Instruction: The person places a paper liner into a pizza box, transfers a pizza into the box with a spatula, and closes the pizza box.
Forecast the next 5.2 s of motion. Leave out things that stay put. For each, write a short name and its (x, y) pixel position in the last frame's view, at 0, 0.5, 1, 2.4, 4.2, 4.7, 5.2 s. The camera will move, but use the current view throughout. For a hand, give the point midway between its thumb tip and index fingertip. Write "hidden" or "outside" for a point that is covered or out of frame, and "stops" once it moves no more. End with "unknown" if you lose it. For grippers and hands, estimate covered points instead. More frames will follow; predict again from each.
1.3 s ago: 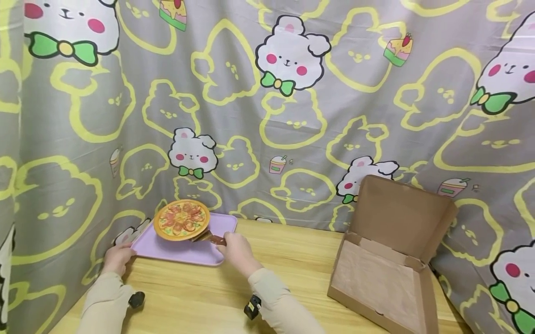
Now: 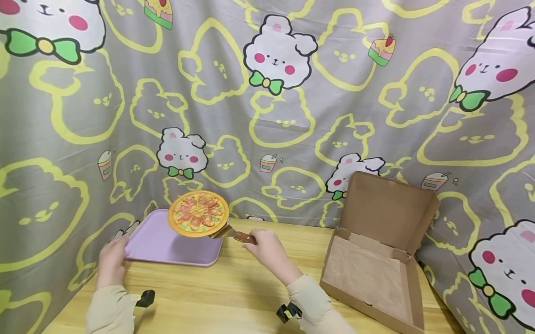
round toy pizza: (199, 213) (222, 212) (246, 213) (320, 225) hidden hidden (366, 257)
metal spatula with wooden handle: (224, 232) (248, 232) (272, 235) (344, 255) hidden hidden (389, 288)
left hand: (124, 237) (136, 225) (152, 222) (227, 218) (313, 255) (324, 265) (326, 269)
right hand: (245, 245) (270, 247) (294, 252) (370, 279) unknown

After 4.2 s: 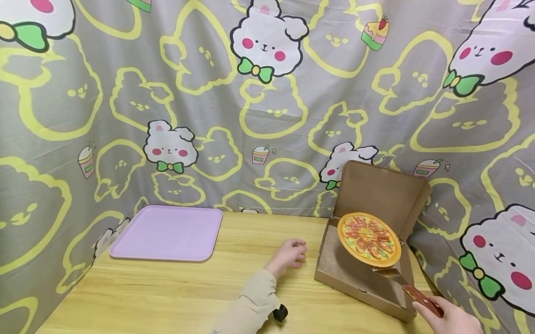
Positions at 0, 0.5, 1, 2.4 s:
left hand: (308, 247) (318, 256) (321, 260) (321, 260)

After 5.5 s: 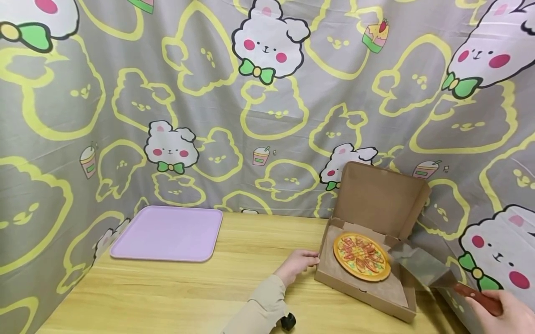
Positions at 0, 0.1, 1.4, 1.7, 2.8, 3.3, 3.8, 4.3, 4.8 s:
metal spatula with wooden handle: hidden (434, 272) (380, 244) (367, 239) (318, 232) (286, 229) (265, 229) (246, 227) (226, 228)
left hand: (321, 260) (321, 260) (297, 254) (278, 246) (193, 220) (156, 219) (131, 230) (117, 245) (130, 256)

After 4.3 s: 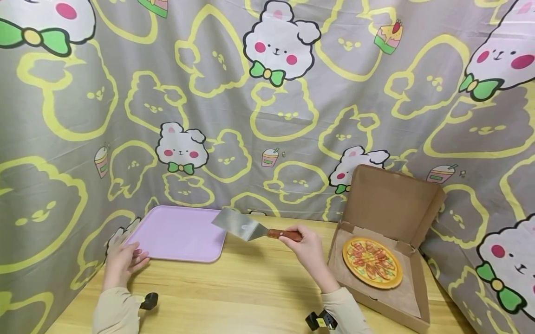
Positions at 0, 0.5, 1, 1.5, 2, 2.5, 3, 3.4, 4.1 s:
metal spatula with wooden handle: (254, 229) (235, 230) (216, 232) (207, 238) (194, 235) (190, 233) stops
left hand: (128, 244) (140, 254) (139, 256) (139, 256) (139, 256) (140, 256) (139, 256) (138, 255) (141, 227)
right hand: (283, 237) (261, 237) (241, 238) (229, 241) (216, 241) (216, 241) (235, 237) (260, 231) (309, 221)

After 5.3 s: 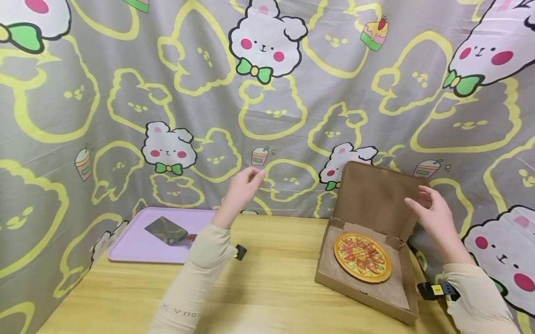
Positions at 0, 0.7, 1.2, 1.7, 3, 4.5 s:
cardboard pizza box: (371, 238) (371, 238) (371, 238) (371, 239) (372, 239) (363, 260)
left hand: (265, 174) (326, 171) (343, 176) (350, 181) (340, 182) (324, 223)
right hand: (417, 192) (432, 193) (431, 197) (428, 198) (436, 203) (422, 257)

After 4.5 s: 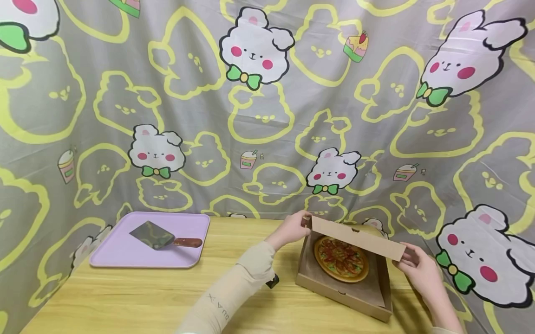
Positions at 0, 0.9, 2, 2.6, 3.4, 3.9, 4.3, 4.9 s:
cardboard pizza box: (348, 259) (343, 260) (338, 254) stops
left hand: (311, 224) (299, 252) (297, 254) (298, 265) (299, 259) (298, 259) (298, 261) (296, 250)
right hand: (401, 254) (392, 281) (383, 269) (383, 286) (385, 285) (385, 285) (385, 286) (385, 265)

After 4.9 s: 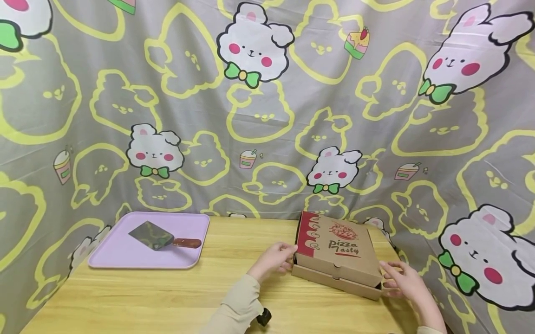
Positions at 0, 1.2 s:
right hand: (387, 266) (380, 277)

